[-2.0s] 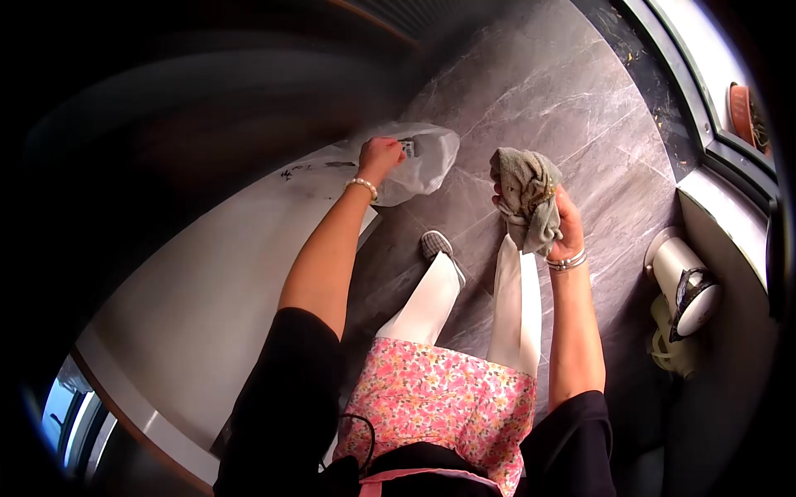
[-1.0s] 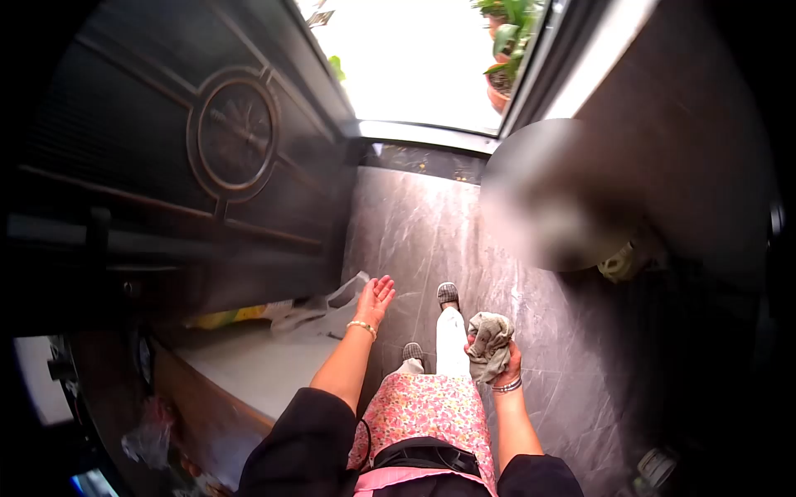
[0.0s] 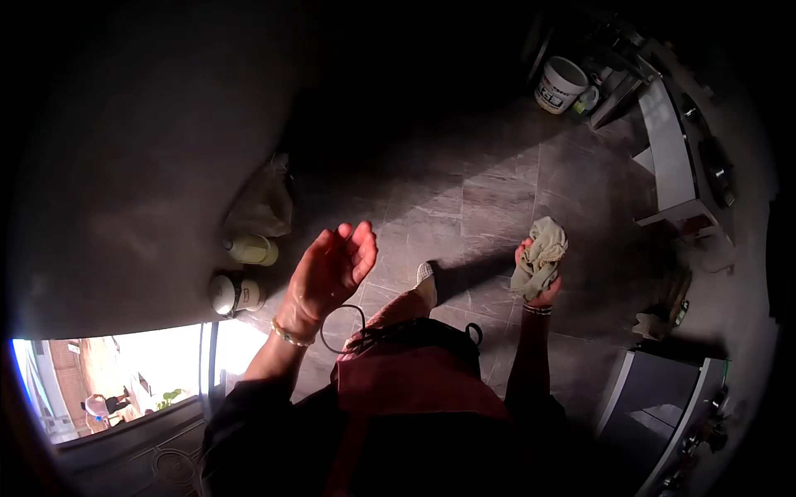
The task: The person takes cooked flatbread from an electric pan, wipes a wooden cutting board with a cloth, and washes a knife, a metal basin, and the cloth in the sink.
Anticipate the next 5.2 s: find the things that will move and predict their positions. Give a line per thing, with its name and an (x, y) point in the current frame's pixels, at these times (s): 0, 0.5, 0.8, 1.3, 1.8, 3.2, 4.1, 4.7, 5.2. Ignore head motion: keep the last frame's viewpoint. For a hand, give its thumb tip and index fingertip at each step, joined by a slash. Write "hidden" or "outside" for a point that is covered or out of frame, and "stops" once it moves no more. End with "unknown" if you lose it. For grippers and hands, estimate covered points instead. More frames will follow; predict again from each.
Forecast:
grey-green cloth: (539, 258) (560, 169) (470, 127) (281, 239) (210, 364) (255, 366) (652, 190) (706, 163) (687, 105)
left hand: (329, 230)/(342, 232) (323, 71)/(485, 24) (312, 128)/(373, 52) (157, 437)/(153, 420) (237, 482)/(234, 480) (241, 415)/(242, 411) (456, 122)/(461, 122) (679, 38)/(689, 52) outside/(669, 3)
right hand: (558, 259)/(542, 240) (571, 160)/(556, 153) (476, 115)/(456, 118) (279, 221)/(265, 235) (200, 354)/(205, 364) (252, 351)/(247, 356) (621, 145)/(607, 136) (714, 164)/(708, 152) (694, 106)/(686, 100)

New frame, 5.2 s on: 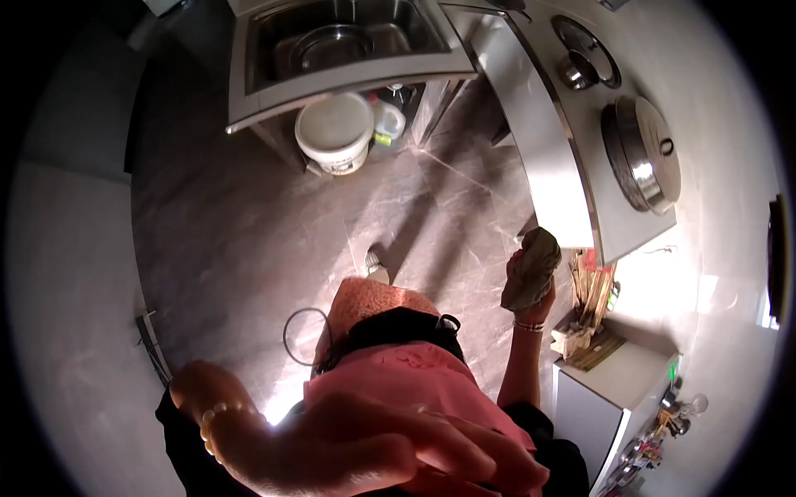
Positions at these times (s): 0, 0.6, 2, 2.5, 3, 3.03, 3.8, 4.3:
grey-green cloth: (531, 268) (498, 78) (335, 54) (320, 42) (330, 65) (332, 63) (327, 43) (332, 66)
left hand: (294, 394)/(462, 458) outside (314, 60)/(325, 63) (311, 48)/(327, 47) (304, 51)/(310, 58) (304, 51)/(310, 59) (320, 43)/(322, 43) (310, 55)/(312, 66)
right hand: (551, 267)/(536, 245) (515, 75)/(491, 69) (340, 39)/(344, 40) (306, 39)/(311, 37) (339, 67)/(339, 64) (339, 61)/(340, 59) (321, 37)/(324, 37) (340, 69)/(340, 67)

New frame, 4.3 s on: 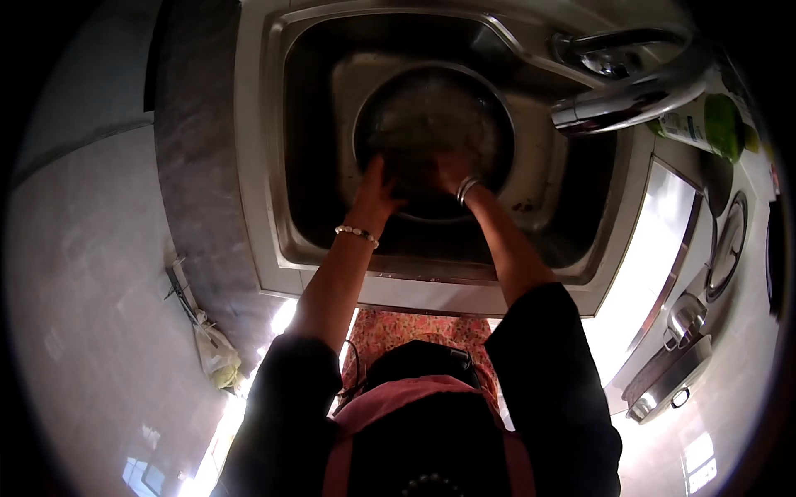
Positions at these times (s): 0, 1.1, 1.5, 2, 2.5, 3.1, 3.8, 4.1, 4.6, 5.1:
grey-green cloth: (417, 164) (407, 154) (409, 152) (406, 159) (423, 140) (395, 182) (402, 181) (429, 170) (402, 176) (434, 152)
left hand: (382, 156)/(384, 156) (371, 143)/(387, 143) (386, 141)/(401, 136) (375, 143)/(389, 144) (381, 138)/(393, 133) (380, 157)/(408, 154) (382, 157)/(400, 158) (413, 151)/(426, 149) (388, 156)/(408, 161) (392, 156)/(398, 155)
right hand: (430, 162)/(432, 148) (412, 135)/(421, 121) (395, 153)/(402, 139) (409, 143)/(412, 135) (436, 101)/(445, 103) (367, 211)/(381, 194) (390, 199)/(404, 188) (420, 150)/(433, 137) (398, 184)/(408, 175) (451, 133)/(464, 122)

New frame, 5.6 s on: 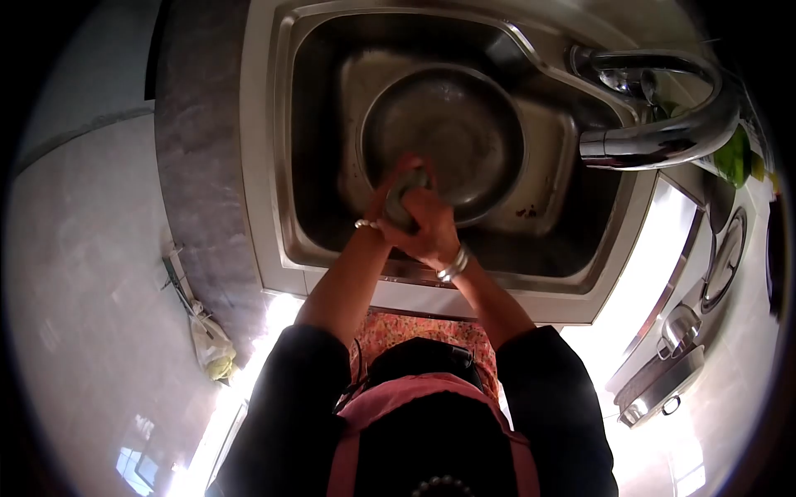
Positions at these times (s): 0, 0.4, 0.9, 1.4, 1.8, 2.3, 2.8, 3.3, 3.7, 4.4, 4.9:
grey-green cloth: (404, 199) (439, 164) (440, 150) (483, 178) (473, 176) (440, 192) (464, 208) (460, 172) (436, 182) (445, 208) (457, 196)
left hand: (403, 160)/(423, 160) (407, 146)/(418, 143) (418, 139)/(451, 128) (467, 169)/(517, 183) (485, 197)/(484, 215) (452, 203)/(447, 205) (469, 229)/(457, 222) (457, 172)/(460, 157) (433, 201)/(428, 205) (455, 238)/(443, 233) (459, 216)/(465, 195)
right hand: (387, 224)/(402, 209) (443, 184)/(453, 169) (458, 173)/(461, 158) (530, 184)/(469, 118) (461, 154)/(463, 141) (462, 210)/(460, 172) (473, 192)/(456, 177) (451, 178)/(453, 151) (471, 226)/(481, 174) (451, 220)/(454, 214) (456, 209)/(461, 195)

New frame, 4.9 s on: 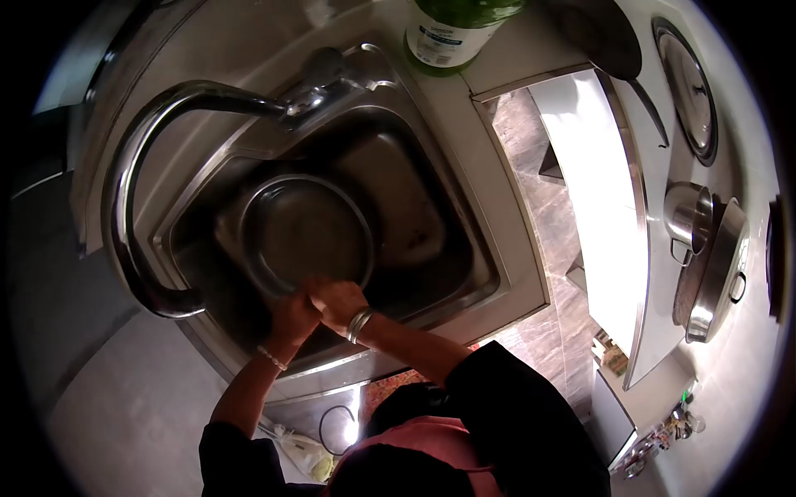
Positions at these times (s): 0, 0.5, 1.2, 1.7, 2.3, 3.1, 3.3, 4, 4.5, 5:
grey-green cloth: (311, 291) (273, 295) (210, 314) (195, 345) (239, 360) (216, 368) (209, 363) (204, 354) (187, 407) (198, 442)
round metal basin: (306, 240) (306, 240) (304, 273) (289, 301) (301, 306) (268, 304) (264, 299) (263, 290) (218, 318) (180, 335)
chrome faucet handle: (361, 75) (361, 75) (361, 75) (361, 75) (370, 69) (367, 50) stops
left hand: (326, 302)/(319, 284) (285, 299)/(274, 289) (225, 328)/(222, 317) (207, 364)/(210, 353) (255, 372)/(246, 361) (228, 374)/(216, 365) (224, 370)/(212, 361) (220, 360)/(207, 351) (198, 403)/(183, 403) (192, 435)/(183, 443)
right hand: (315, 301)/(312, 289) (361, 251)/(367, 237) (365, 261)/(365, 255) (355, 295)/(355, 291) (385, 47)/(376, 66) (193, 261)/(191, 269) (286, 218)/(272, 199) (450, 286)/(445, 273) (266, 194)/(249, 214) (276, 241)/(284, 232)

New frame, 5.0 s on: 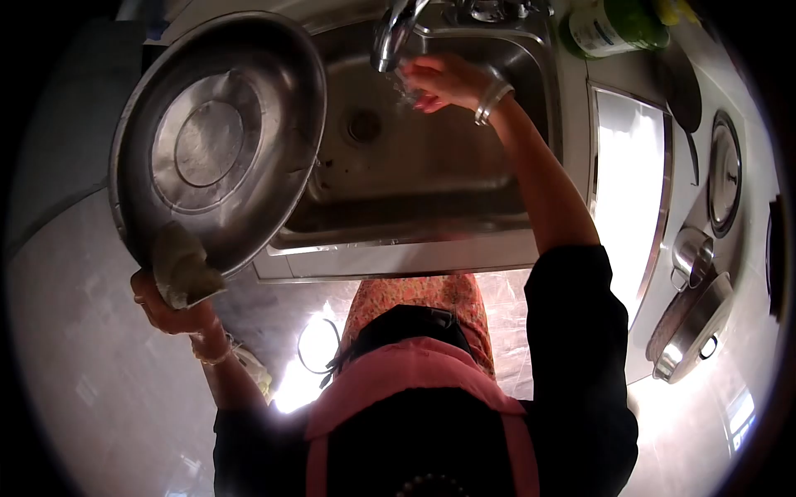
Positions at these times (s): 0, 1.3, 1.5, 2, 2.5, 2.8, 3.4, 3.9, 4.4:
grey-green cloth: (184, 266) (257, 209) (253, 217) (267, 204) (311, 165) (325, 163) (350, 171) (405, 171) (503, 177)
round metal basin: (218, 144) (390, 114) (337, 137) (397, 133) (376, 127) stops
left hand: (183, 251)/(160, 263) (266, 216)/(271, 208) (261, 228)/(265, 216) (273, 215)/(285, 206) (321, 172)/(330, 164) (329, 173)/(344, 168) (344, 185)/(359, 188) (413, 188)/(409, 190) (493, 178)/(495, 165)
right hand: (407, 82)/(408, 83) (466, 105)/(466, 72) (395, 103)/(389, 72) (467, 125)/(476, 122) (491, 91)/(495, 84) outside (437, 140)/(414, 118) (409, 170)/(385, 154) (483, 193)/(489, 171)

